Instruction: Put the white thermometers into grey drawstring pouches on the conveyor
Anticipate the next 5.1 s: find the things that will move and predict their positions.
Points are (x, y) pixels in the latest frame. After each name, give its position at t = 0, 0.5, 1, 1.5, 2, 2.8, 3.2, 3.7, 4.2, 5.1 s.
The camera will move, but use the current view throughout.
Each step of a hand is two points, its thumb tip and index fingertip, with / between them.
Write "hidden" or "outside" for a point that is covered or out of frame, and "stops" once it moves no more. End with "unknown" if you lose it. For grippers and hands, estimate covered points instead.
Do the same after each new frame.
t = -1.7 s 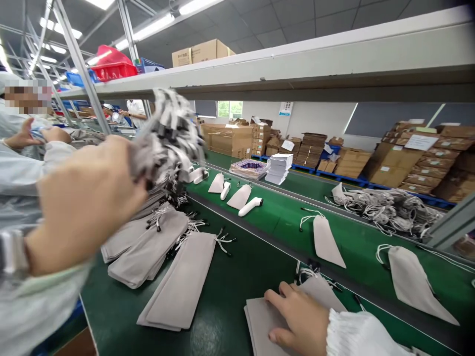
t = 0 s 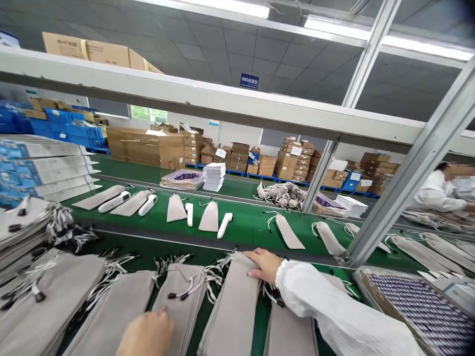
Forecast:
stack of grey pouches: (234, 309) (245, 263) stops
white thermometer: (224, 224) (235, 220) (268, 205) (277, 207) hidden hidden hidden hidden hidden hidden
white thermometer: (189, 214) (189, 214) (189, 214) (189, 214) (189, 214) (189, 214) (189, 214) (255, 210) (260, 204) hidden
grey drawstring pouch: hidden hidden (238, 277) (246, 272) (249, 239) (263, 219) (288, 213) (308, 214) stops
grey drawstring pouch: hidden hidden hidden hidden hidden hidden (238, 275) (238, 275) (238, 272) (228, 242)
right hand: (249, 273)/(243, 251) (227, 223)/(230, 211) (265, 209)/(270, 202) (269, 202)/(273, 204) (258, 207)/(252, 222) (264, 214)/(258, 215) (289, 211)/(298, 206) (255, 229)/(254, 218) (260, 208)/(273, 192) (238, 229)/(247, 242)

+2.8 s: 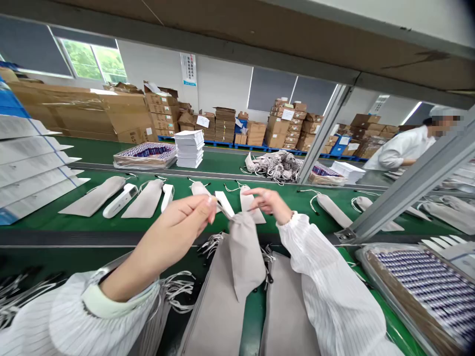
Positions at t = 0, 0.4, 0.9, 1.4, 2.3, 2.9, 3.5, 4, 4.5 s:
white thermometer: (224, 204) (224, 204) (236, 199) (222, 194) hidden hidden hidden hidden hidden
white thermometer: (167, 197) (167, 197) (167, 197) (167, 197) (167, 197) (167, 197) (167, 197) (248, 194) (231, 198)
grey drawstring pouch: (245, 252) (290, 199) (330, 205) stops
grey drawstring pouch: hidden (218, 293) (218, 293) (215, 295) (171, 290) (215, 282) (287, 198) (324, 205) (324, 205)
left hand: (221, 201)/(214, 228) (235, 249)/(243, 241) (227, 249)/(225, 252) (224, 249)/(221, 255) (210, 230)/(208, 238) (200, 235)/(201, 257) (225, 251)/(231, 244) (222, 255)/(220, 261) (224, 248)/(220, 254)
right hand: (253, 202)/(244, 202) (285, 188)/(296, 180) (243, 213)/(242, 199) (246, 192)/(264, 166) (211, 233)/(229, 246) (221, 284)/(203, 236) (275, 197)/(281, 186) (259, 196)/(262, 186) (232, 212)/(249, 174)

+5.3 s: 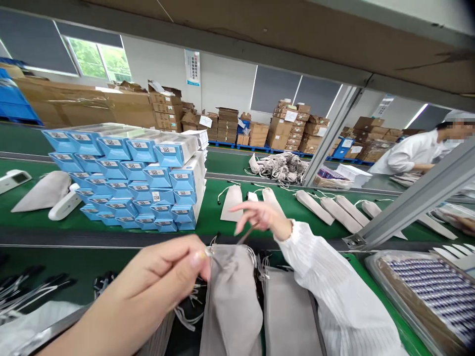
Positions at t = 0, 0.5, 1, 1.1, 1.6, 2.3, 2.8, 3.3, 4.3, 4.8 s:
white thermometer: (252, 199) (252, 199) (277, 202) (282, 183) (276, 202) (242, 220) (231, 249) (219, 257) hidden hidden
grey drawstring pouch: (237, 297) (299, 200) (330, 210) (330, 210) (330, 210) (330, 210) (330, 210) (330, 210) hidden hidden
grey drawstring pouch: hidden (224, 302) (224, 302) (224, 302) (224, 302) (229, 307) (207, 310) (197, 305) (174, 292) (209, 247)
left hand: (214, 257)/(206, 285) (226, 253)/(232, 244) (221, 258)/(222, 261) (220, 257)/(221, 262) (222, 264)/(221, 262) (230, 261)/(229, 270) (216, 250)/(217, 257) (208, 260)/(189, 273) (193, 235)/(179, 265) unknown
right hand: (247, 231)/(233, 220) (294, 197)/(301, 186) (277, 197)/(284, 187) (280, 186)/(294, 173) (284, 191)/(308, 150) (247, 203)/(255, 190) (227, 236)/(223, 258) (238, 219)/(230, 241) (213, 317)/(199, 263) (259, 328)/(228, 235)

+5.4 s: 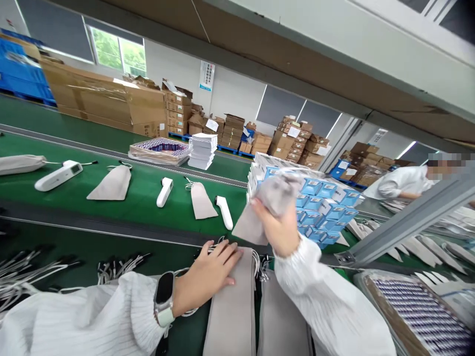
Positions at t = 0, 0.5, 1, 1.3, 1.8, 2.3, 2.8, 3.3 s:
white thermometer: (224, 212) (234, 213) (252, 192) (235, 210) hidden hidden hidden hidden
white thermometer: (164, 192) (164, 192) (164, 192) (164, 192) (164, 192) (164, 192) (164, 192) (239, 202)
grey drawstring pouch: (232, 303) (232, 303) (230, 294) (218, 274) (236, 287) (262, 229) (271, 211) (321, 226)
grey drawstring pouch: hidden hidden hidden hidden hidden (231, 302) (231, 302) (217, 303)
left hand: (234, 263)/(243, 248) (209, 258)/(223, 256) (234, 243)/(228, 253) (228, 225)/(227, 233) (229, 254)/(209, 279) (235, 249)/(239, 245) (209, 257)/(219, 258) (233, 258)/(227, 267)
right hand: (251, 203)/(264, 179) (232, 204)/(239, 202) (250, 187)/(250, 182) (241, 210)/(237, 202) (265, 215)/(261, 216) (264, 222)/(268, 212) (266, 211)/(270, 199) (240, 210)/(240, 201)

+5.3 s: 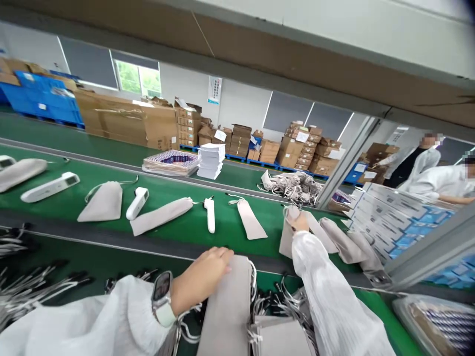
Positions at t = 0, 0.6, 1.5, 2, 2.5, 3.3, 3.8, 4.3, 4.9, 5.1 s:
white thermometer: (209, 214) (226, 211) (233, 232) hidden hidden hidden hidden hidden hidden hidden
white thermometer: (137, 203) (137, 203) (137, 203) (137, 203) (137, 203) (219, 212) (241, 213) (260, 223) (255, 232) hidden
grey drawstring pouch: (290, 231) (363, 245) stops
grey drawstring pouch: (226, 309) (226, 309) (207, 299) (225, 287) (243, 260) (344, 244) stops
grey drawstring pouch: hidden hidden hidden hidden hidden (213, 318) (210, 314) (211, 315) (230, 296) (219, 298)
left hand: (231, 264)/(237, 256) (224, 266)/(227, 269) (230, 233)/(229, 236) (225, 239)/(218, 246) (236, 247)/(240, 248) (234, 278)/(229, 283) (224, 276)/(219, 282) (231, 270)/(219, 284) (237, 248)/(239, 258) (232, 240)/(232, 244)
right hand: (293, 214)/(301, 207) (228, 224)/(225, 219) (235, 212)/(229, 227) (272, 193)/(259, 205) (238, 232)/(240, 218) (213, 228)/(215, 218) (238, 209)/(247, 186) (251, 225)/(255, 213) (266, 216)/(252, 221) (242, 238)/(235, 269)

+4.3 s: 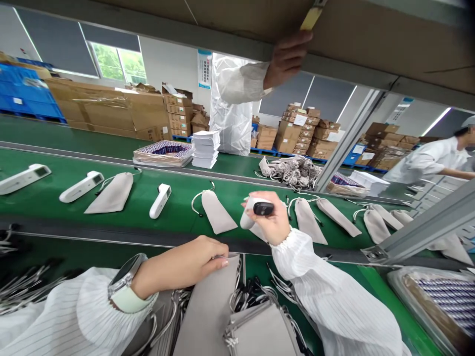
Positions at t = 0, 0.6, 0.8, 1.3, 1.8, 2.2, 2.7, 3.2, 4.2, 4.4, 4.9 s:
white thermometer: (255, 211) (251, 220) hidden hidden hidden hidden hidden hidden hidden hidden hidden
white thermometer: (160, 201) (160, 201) (160, 201) (160, 201) (160, 201) (213, 204) (227, 195) (246, 208) (258, 229) (271, 220) hidden
grey drawstring pouch: (208, 307) (221, 292) (209, 295) (228, 303) (279, 216) (317, 222) stops
grey drawstring pouch: hidden hidden hidden hidden (225, 300) (225, 300) (209, 304) (210, 302) (209, 307) (211, 305) (212, 300)
left hand: (228, 259)/(217, 273) (233, 237)/(235, 247) (227, 230)/(228, 234) (230, 238)/(228, 256) (217, 265)/(218, 259) (216, 255)/(221, 253) (231, 254)/(219, 261) (237, 251)/(224, 260) (233, 248)/(234, 256) (235, 251)/(236, 261) (231, 238)/(234, 242)
right hand: (246, 214)/(250, 200) (262, 203)/(248, 209) (237, 227)/(233, 257) (230, 277)/(216, 238) (281, 210)/(289, 196) (208, 221)/(208, 211) (228, 203)/(235, 187) (244, 200)/(252, 176) (252, 223)/(254, 211) (273, 203)/(285, 188) (235, 233)/(226, 256)

